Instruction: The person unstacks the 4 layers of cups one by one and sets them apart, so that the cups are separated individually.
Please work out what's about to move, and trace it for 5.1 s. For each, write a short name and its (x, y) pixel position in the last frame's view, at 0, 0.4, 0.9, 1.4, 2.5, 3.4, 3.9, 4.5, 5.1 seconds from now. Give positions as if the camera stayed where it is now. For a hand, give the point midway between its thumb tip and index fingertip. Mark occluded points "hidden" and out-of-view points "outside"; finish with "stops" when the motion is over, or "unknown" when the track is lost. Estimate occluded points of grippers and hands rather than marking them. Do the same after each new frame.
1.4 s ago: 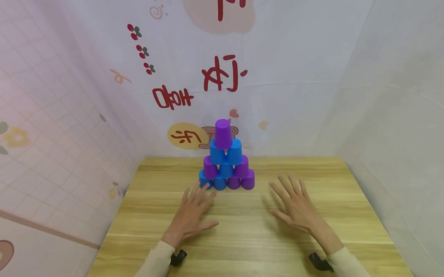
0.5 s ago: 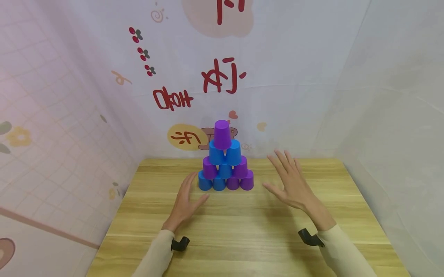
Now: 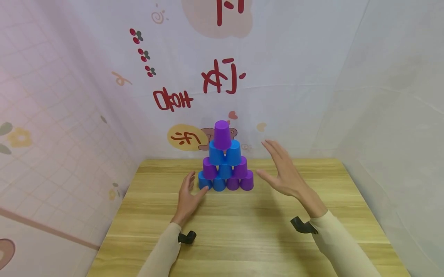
purple plastic cup: (222, 135) (222, 135) (222, 135) (222, 135) (222, 135) (222, 134) (225, 133) (243, 129) (266, 130)
right hand: (260, 157) (255, 148) (249, 141) (238, 137) (220, 126) (220, 127) (224, 125) (244, 122) (268, 123)

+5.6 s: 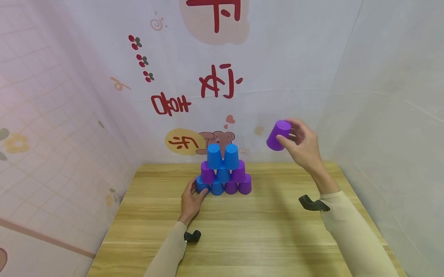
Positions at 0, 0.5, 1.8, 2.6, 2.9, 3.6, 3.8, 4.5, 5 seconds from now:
purple plastic cup: (279, 135) (278, 155) (274, 179) stops
right hand: (281, 129) (280, 151) (276, 177) (275, 178) (275, 177) (279, 163) (277, 159) (253, 153) (239, 151)

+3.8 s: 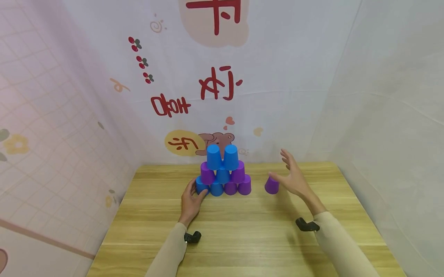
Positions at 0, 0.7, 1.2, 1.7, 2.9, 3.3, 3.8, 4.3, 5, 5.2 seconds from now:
blue plastic cup: (231, 157) (231, 157) (231, 157) (231, 157) (231, 157) (231, 157) (236, 155) (245, 154) (267, 156) (273, 156)
right hand: (277, 161) (253, 154) (239, 153) (231, 152) (230, 153) (231, 152) (237, 151) (247, 150) (270, 152) (276, 153)

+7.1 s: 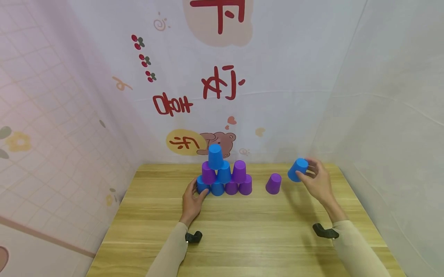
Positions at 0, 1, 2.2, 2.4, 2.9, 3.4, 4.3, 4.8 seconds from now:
blue plastic cup: (298, 170) (292, 185) stops
right hand: (303, 166) (296, 181) (293, 184) (293, 183) (292, 182) (294, 180) (291, 168) (277, 165)

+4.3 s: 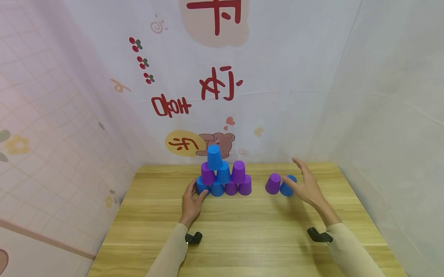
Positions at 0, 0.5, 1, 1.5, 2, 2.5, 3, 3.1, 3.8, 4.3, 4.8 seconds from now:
right hand: (290, 168) (276, 165) (262, 160) (247, 154) (231, 149) (218, 150) (213, 151) stops

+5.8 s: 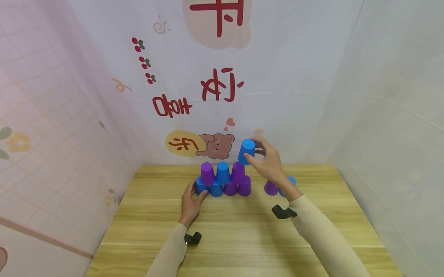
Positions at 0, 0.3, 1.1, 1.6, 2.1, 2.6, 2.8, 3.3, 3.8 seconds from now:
blue plastic cup: (246, 152) (259, 152) (287, 157) (303, 159) (309, 164) (309, 171) (308, 175) (304, 184) (302, 188)
right hand: (248, 147) (261, 148) (291, 153) (308, 155) (315, 161) (313, 168) (313, 172) (308, 180) (306, 185)

